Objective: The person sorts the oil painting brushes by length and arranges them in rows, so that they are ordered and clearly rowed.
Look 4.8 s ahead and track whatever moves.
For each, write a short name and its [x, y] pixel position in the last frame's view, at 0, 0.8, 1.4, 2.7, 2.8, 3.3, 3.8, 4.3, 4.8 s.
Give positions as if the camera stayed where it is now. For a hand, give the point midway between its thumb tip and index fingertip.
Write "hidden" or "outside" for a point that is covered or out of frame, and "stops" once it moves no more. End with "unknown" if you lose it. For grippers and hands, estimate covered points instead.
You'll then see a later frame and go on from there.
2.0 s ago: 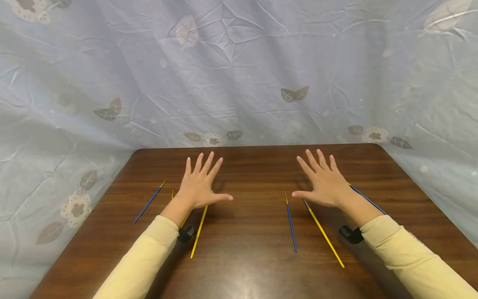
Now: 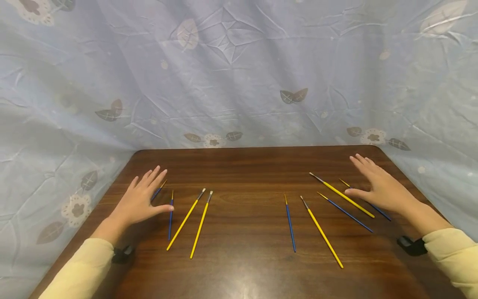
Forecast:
thin blue paintbrush: [152, 200] [152, 200] [152, 200] [149, 203] [149, 203] [149, 201] [149, 201] [152, 196] [160, 190]
thin blue paintbrush: [366, 200] [366, 200] [366, 200] [364, 200] [364, 200] [364, 197] [365, 195] [366, 186] [354, 182]
left hand: [170, 188] [149, 192] [151, 192] [155, 196] [155, 195] [154, 196] [153, 195] [155, 191] [163, 183]
right hand: [346, 174] [360, 184] [358, 191] [354, 195] [354, 195] [356, 194] [357, 191] [358, 182] [346, 175]

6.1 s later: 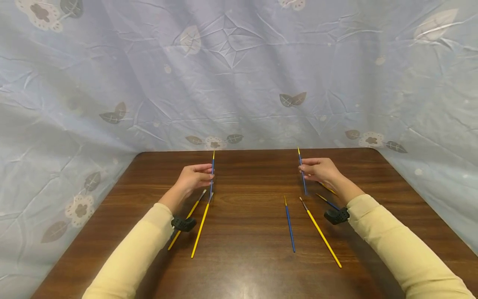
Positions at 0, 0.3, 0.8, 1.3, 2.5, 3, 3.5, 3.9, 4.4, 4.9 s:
thin blue paintbrush: [212, 174] [221, 171] [232, 170] [240, 169] [245, 168] stops
thin blue paintbrush: [302, 172] [292, 170] [277, 170] [268, 168] [264, 170] stops
left hand: [212, 171] [220, 167] [231, 165] [238, 164] [245, 166] stops
right hand: [300, 164] [289, 163] [275, 161] [266, 162] [263, 165] stops

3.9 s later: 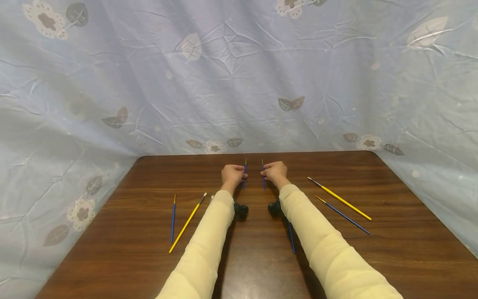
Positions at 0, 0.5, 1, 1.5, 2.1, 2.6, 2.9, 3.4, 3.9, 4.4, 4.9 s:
left hand: [245, 172] [245, 171] [246, 172] [246, 171] [247, 164] [241, 161] [232, 162] [215, 171] [197, 178] [183, 189] [174, 197]
right hand: [261, 170] [261, 170] [261, 169] [262, 168] [263, 162] [267, 162] [272, 165] [288, 171] [306, 182] [326, 190] [336, 202]

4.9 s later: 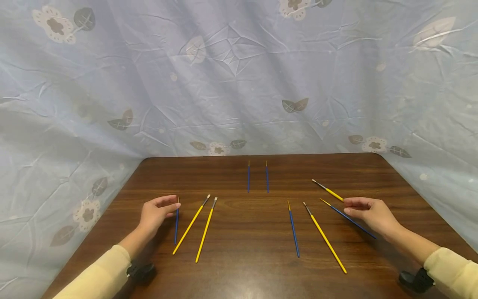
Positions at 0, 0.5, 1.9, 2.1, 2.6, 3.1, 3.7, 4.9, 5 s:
thin blue paintbrush: [177, 221] [177, 221] [177, 220] [176, 220] [176, 219] [175, 218] [175, 213] [202, 190] [205, 188]
thin blue paintbrush: [348, 218] [348, 218] [348, 218] [348, 219] [348, 218] [350, 218] [350, 213] [316, 183] [313, 180]
left hand: [178, 199] [178, 206] [180, 211] [180, 210] [178, 210] [177, 209] [178, 203] [202, 182] [206, 181]
right hand: [341, 204] [347, 211] [343, 217] [343, 217] [343, 216] [345, 216] [345, 211] [312, 180] [310, 178]

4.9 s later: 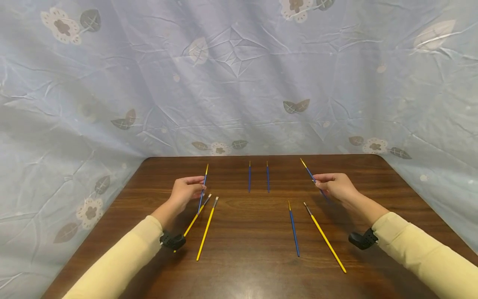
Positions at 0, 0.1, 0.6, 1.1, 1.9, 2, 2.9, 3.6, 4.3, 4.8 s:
thin blue paintbrush: [203, 189] [206, 188] [221, 182] [232, 177] [235, 175] stops
thin blue paintbrush: [317, 183] [314, 180] [298, 174] [286, 172] [279, 173] stops
left hand: [204, 182] [207, 181] [221, 177] [231, 173] [235, 170] [235, 169] [234, 173] stops
right hand: [313, 180] [310, 178] [296, 171] [283, 168] [277, 170] [277, 170] [277, 173] stops

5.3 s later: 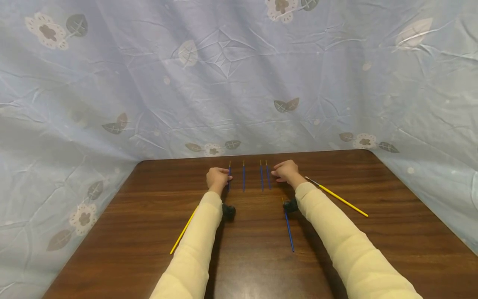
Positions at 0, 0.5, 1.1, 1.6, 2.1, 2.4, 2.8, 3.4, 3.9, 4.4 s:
thin blue paintbrush: [288, 224] [288, 224] [288, 224] [288, 224] [288, 224] [289, 225] [290, 224] [290, 222] [290, 214] [288, 190]
right hand: [272, 171] [274, 170] [282, 184] [287, 208] [285, 219] [285, 221] [287, 221] [289, 219] [289, 209] [288, 184]

